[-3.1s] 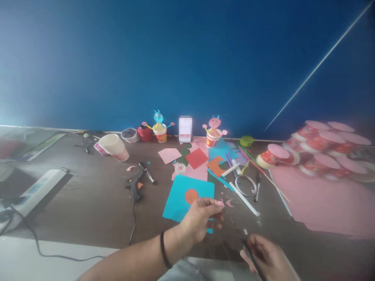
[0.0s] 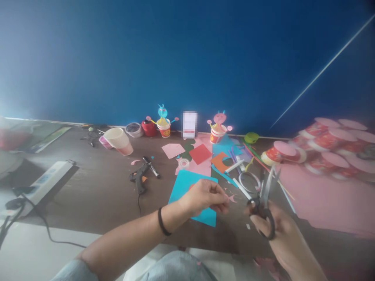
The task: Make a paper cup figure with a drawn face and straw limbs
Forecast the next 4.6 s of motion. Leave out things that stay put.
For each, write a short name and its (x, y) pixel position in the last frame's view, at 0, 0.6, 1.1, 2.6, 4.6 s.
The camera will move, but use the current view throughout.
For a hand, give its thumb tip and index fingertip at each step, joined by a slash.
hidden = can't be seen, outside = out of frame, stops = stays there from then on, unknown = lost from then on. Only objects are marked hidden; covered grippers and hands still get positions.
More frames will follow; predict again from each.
black-handled scissors: (241, 208) (237, 196) (246, 189) (226, 206) (232, 213)
small pink paper cutout: (227, 199) (226, 206) (226, 195) (221, 189) (220, 193)
left hand: (233, 199)/(226, 201) (223, 209)/(226, 211) (233, 205)/(228, 200) (223, 187)/(221, 193) (223, 190)/(219, 197)

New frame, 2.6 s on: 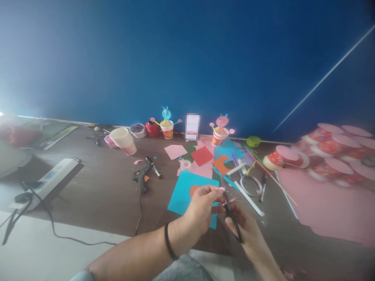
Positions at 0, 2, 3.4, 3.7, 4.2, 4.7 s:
black-handled scissors: (227, 208) (233, 215) (239, 217) (236, 217) (235, 216) (239, 218)
left hand: (224, 188)/(223, 194) (225, 190)/(220, 198) (227, 202)/(222, 197) (223, 192)/(221, 198) (223, 195)/(221, 198) (226, 197)/(221, 201)
right hand: (223, 215)/(227, 216) (229, 219)/(235, 220) (234, 226)/(242, 224) (230, 226)/(243, 227) (230, 227)/(242, 228) (236, 230)/(246, 230)

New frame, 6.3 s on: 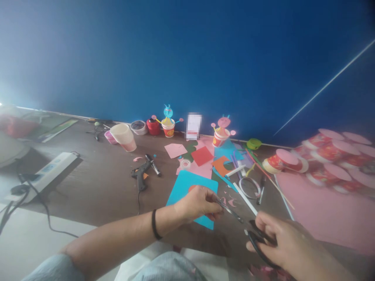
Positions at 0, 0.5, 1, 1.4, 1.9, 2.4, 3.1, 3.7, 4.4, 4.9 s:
black-handled scissors: (245, 230) (257, 209) (266, 210) (273, 210) stops
small pink paper cutout: (220, 204) (218, 202) (206, 196) (190, 188) (191, 184) (195, 191) (195, 191) (193, 191) hidden hidden
large blue paper square: (192, 198) (192, 198) (192, 198) (191, 200) (194, 201) (198, 204) stops
orange paper circle: (194, 192) (194, 193) (194, 193) (194, 193) (196, 195) (198, 199) stops
left hand: (222, 211)/(223, 212) (222, 204)/(219, 207) (209, 196)/(206, 197) (194, 186)/(193, 189) (194, 184)/(191, 185) (198, 193)/(197, 194) (194, 195)/(196, 191) (196, 194)/(195, 195) (194, 198)/(190, 200) (200, 201)/(196, 201)
right hand: (253, 240)/(267, 240) (258, 223)/(271, 229) unknown

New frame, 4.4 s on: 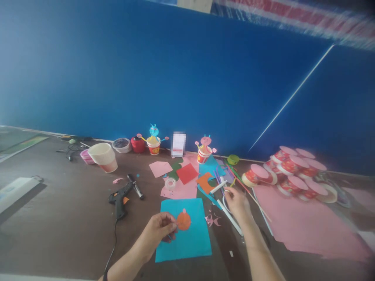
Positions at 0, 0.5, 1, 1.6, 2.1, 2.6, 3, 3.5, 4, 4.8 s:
small pink paper cutout: hidden hidden hidden hidden (179, 212) (178, 209) (177, 207) (180, 206) (175, 201) hidden
white marker: (218, 187) (218, 188) (236, 201) (232, 203) stops
white glue stick: (223, 182) (223, 182) (223, 182) (223, 182) (227, 177) (189, 221) (184, 241) (185, 261) (192, 237) (186, 225)
left hand: (180, 223)/(175, 226) (185, 226)/(181, 227) (193, 221)/(189, 228) (189, 223)/(184, 225) (181, 211)/(181, 210) (181, 203)/(180, 206) (180, 204)/(178, 210) (184, 200)/(181, 207) (177, 199)/(174, 203) (174, 190)/(171, 196)
right hand: (227, 192)/(225, 189) (223, 192)/(218, 187) (239, 206)/(232, 199) (234, 194)/(232, 188) (225, 180)/(227, 179) (188, 224)/(190, 223) (180, 245)/(178, 234) (183, 260)/(176, 244) (187, 236)/(187, 235) (186, 225)/(183, 224)

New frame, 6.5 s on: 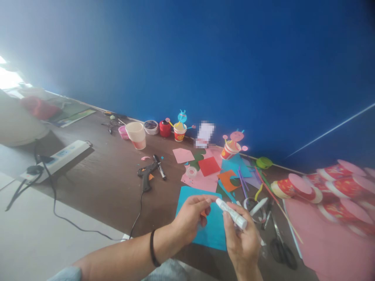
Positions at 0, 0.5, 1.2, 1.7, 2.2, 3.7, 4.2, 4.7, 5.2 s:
small pink paper cutout: (213, 199) (212, 201) (210, 204) (211, 204) (210, 204) (209, 205) (209, 206) (208, 208) (202, 204)
white glue stick: (231, 213) (230, 213) (227, 214) (229, 213) (226, 213) (222, 198) (224, 201) (222, 203) (214, 205)
left hand: (213, 199)/(217, 200) (212, 200)/(216, 203) (208, 201)/(211, 194) (209, 201)/(210, 194) (209, 201)/(208, 194) (205, 199)/(206, 191) (210, 205)/(208, 212) (209, 208)/(207, 215) (191, 231)/(198, 226)
right hand: (226, 214)/(227, 206) (225, 213)/(226, 206) (223, 214)/(222, 207) (223, 212)/(223, 207) (221, 212)/(221, 207) (215, 201)/(218, 192) (214, 203)/(220, 193) (212, 206)/(218, 196) (205, 206)/(210, 198)

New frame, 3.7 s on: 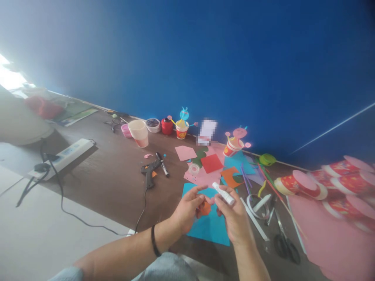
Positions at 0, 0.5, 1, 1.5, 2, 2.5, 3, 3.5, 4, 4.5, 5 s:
small pink paper cutout: (212, 201) (211, 202) (210, 204) (204, 200) (201, 204) (200, 204) (200, 203) (201, 201) (201, 201) (201, 201) hidden
white glue stick: (224, 194) (227, 197) (224, 199) (216, 201) (211, 201) (210, 200) (209, 201) (209, 200) (208, 200) (221, 202) (219, 209)
left hand: (208, 195)/(208, 188) (212, 201)/(210, 208) (211, 204)/(209, 211) (193, 226)/(200, 222) (194, 226)/(202, 212) (193, 226)/(201, 213) (191, 219)/(198, 213) (192, 212)/(198, 207) (192, 213)/(198, 207) (194, 215)/(200, 209) (192, 217)/(198, 214)
right hand: (217, 197)/(221, 188) (216, 199)/(222, 190) (214, 202)/(220, 192) (207, 202)/(212, 194) (202, 202)/(208, 194) (202, 202)/(206, 193) (202, 201)/(206, 194) (204, 202)/(205, 194) (203, 202)/(205, 194) (215, 202)/(216, 196) (216, 217)/(211, 204)

